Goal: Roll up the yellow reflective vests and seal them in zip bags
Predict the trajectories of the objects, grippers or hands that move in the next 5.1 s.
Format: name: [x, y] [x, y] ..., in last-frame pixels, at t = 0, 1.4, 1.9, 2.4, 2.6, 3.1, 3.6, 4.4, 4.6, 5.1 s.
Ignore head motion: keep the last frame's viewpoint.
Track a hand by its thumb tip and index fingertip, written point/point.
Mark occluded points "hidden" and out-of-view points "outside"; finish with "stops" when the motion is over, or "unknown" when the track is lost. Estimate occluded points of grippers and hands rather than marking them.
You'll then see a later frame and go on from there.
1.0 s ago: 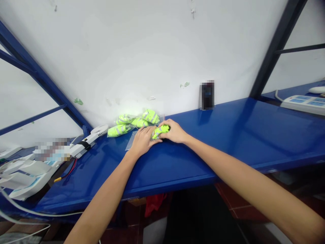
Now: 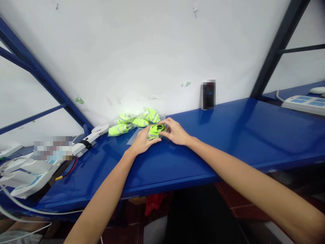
rolled yellow reflective vest: [155, 131] [144, 137] [147, 140] [147, 142] [148, 145] [156, 150] stops
clear zip bag: [146, 135] [145, 138] [149, 141] [149, 142] [149, 144] [156, 149] stops
left hand: [161, 139]/[157, 126] [158, 136]/[160, 124] [144, 125]/[149, 129] [149, 131]/[151, 127] [152, 133]/[150, 130] [159, 135]/[161, 136] [157, 134]/[157, 127] [155, 129]/[155, 130] [155, 130]/[155, 132] [157, 131]/[158, 133]
right hand: [161, 134]/[158, 126] [162, 141]/[155, 142] [165, 139]/[156, 137] unknown

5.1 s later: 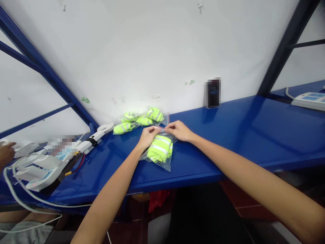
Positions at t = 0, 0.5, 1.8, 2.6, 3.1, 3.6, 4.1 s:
right hand: [165, 130]/[164, 133] [165, 130]/[164, 133] [164, 131]/[164, 132] [172, 135]/[173, 138] [178, 133]/[184, 137] [168, 125]/[173, 133] [169, 133]/[171, 137]

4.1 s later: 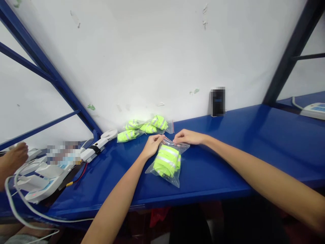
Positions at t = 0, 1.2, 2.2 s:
rolled yellow reflective vest: [167, 161] [168, 160] [160, 144]
clear zip bag: [168, 159] [168, 158] [163, 144]

